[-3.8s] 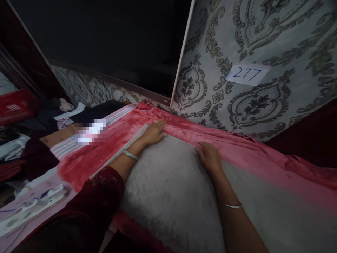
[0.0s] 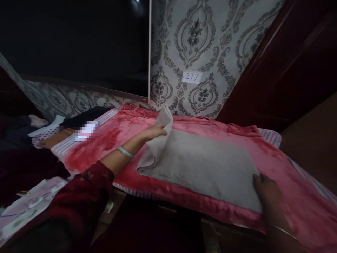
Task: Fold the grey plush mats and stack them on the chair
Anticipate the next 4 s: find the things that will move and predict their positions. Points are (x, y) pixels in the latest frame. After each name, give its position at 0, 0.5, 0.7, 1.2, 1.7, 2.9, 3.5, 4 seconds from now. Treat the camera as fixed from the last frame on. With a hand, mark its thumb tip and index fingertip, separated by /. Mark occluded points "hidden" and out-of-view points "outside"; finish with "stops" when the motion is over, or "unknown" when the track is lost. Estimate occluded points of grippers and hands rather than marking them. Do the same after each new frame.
grey plush mat: (197, 160) (203, 162) (202, 163) (202, 162) (203, 163) (203, 163) stops
left hand: (166, 137)/(173, 132) (184, 155)/(190, 151) (190, 160)/(194, 155) (156, 146)/(154, 141) (157, 152)/(155, 145) (158, 154)/(154, 145) (160, 157)/(154, 145) (160, 166)/(158, 148)
right hand: (254, 174)/(258, 175) (256, 174)/(258, 175) (256, 174)/(259, 174) (218, 154)/(219, 148) (190, 146)/(188, 139) (194, 146)/(196, 140) (194, 148)/(199, 141) (194, 161)/(196, 151)

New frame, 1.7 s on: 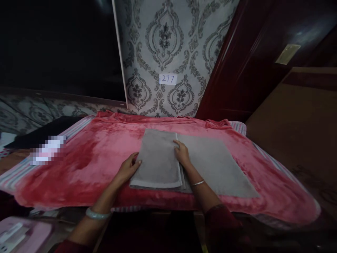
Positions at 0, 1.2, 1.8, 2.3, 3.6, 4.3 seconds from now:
grey plush mat: (189, 163) (189, 162) (190, 162) (189, 160) (182, 164) (178, 155)
left hand: (142, 161)/(139, 153) (143, 162)/(139, 153) (145, 166)/(138, 154) (146, 176)/(143, 156) (150, 167)/(151, 155) (146, 173)/(147, 153)
right hand: (175, 148)/(172, 141) (178, 147)/(180, 140) (178, 149)/(182, 141) (180, 163)/(181, 152) (170, 140)/(165, 135) (171, 132)/(170, 131)

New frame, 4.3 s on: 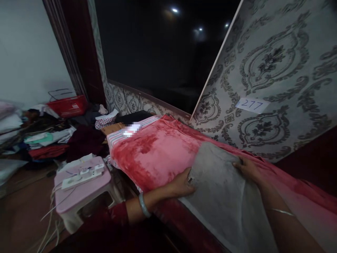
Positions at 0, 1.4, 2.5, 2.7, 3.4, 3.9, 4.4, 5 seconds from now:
grey plush mat: (237, 197) (208, 182) (206, 180) stops
left hand: (194, 191)/(199, 170) (187, 194)/(191, 192) (189, 198)/(194, 198) (189, 200)/(193, 201) (192, 211)/(199, 203) (184, 191)/(186, 175) (184, 189)/(187, 175) (190, 207)/(200, 198)
right hand: (232, 162)/(231, 160) (204, 158)/(210, 150) (206, 158)/(210, 150) (208, 158)/(212, 151) (196, 156)/(198, 150) (185, 159)/(186, 151) (193, 169)/(193, 159) (200, 157)/(203, 150)

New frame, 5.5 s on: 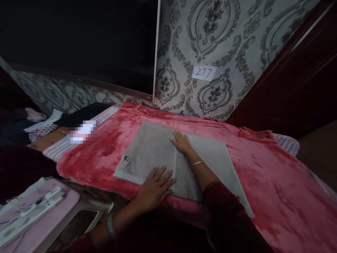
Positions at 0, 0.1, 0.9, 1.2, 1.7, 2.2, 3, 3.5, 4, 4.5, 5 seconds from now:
grey plush mat: (176, 159) (176, 159) (176, 159) (176, 159) (174, 157) (176, 157) (157, 152) (158, 157) (158, 157) (157, 157) (156, 160)
left hand: (169, 190)/(175, 181) (169, 190)/(175, 181) (163, 189)/(170, 187) (162, 181)/(169, 178) (171, 174)/(175, 163) (172, 174)/(175, 164) (141, 151)/(148, 150) (151, 153)/(152, 152) (141, 153)/(142, 150) (127, 163)/(120, 154) (130, 176)/(129, 169)
right hand: (170, 139)/(172, 132) (170, 139)/(172, 132) (169, 185)/(163, 172) (212, 174)/(207, 165) (239, 183)/(238, 176) (234, 179)/(229, 174) (155, 154)/(152, 145) (189, 157)/(186, 153) (190, 162)/(190, 156) (188, 145)/(186, 140) (166, 131)/(163, 125)

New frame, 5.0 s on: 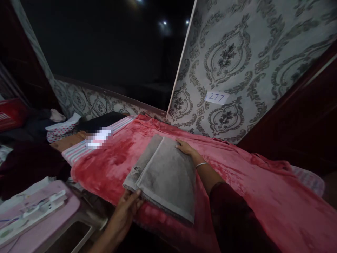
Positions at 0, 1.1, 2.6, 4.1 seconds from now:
grey plush mat: (164, 176) (190, 172) (181, 182) (184, 181)
left hand: (140, 189)/(138, 181) (158, 142)/(159, 141) (161, 150)/(160, 146) (190, 173)/(190, 159)
right hand: (176, 147)/(173, 140) (226, 169)/(223, 161) (214, 172)/(213, 168) (203, 172)/(203, 159)

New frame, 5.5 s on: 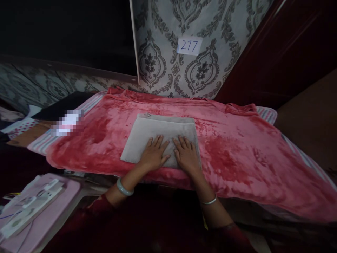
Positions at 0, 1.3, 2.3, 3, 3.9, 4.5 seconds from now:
left hand: (168, 155)/(167, 141) (149, 128)/(149, 119) (138, 160)/(140, 141) (124, 143)/(136, 138) (137, 117)/(134, 122) (155, 122)/(154, 115)
right hand: (176, 150)/(173, 139) (177, 129)/(180, 122) (180, 159)/(179, 145) (197, 150)/(188, 142) (191, 123)/(187, 127) (187, 123)/(188, 115)

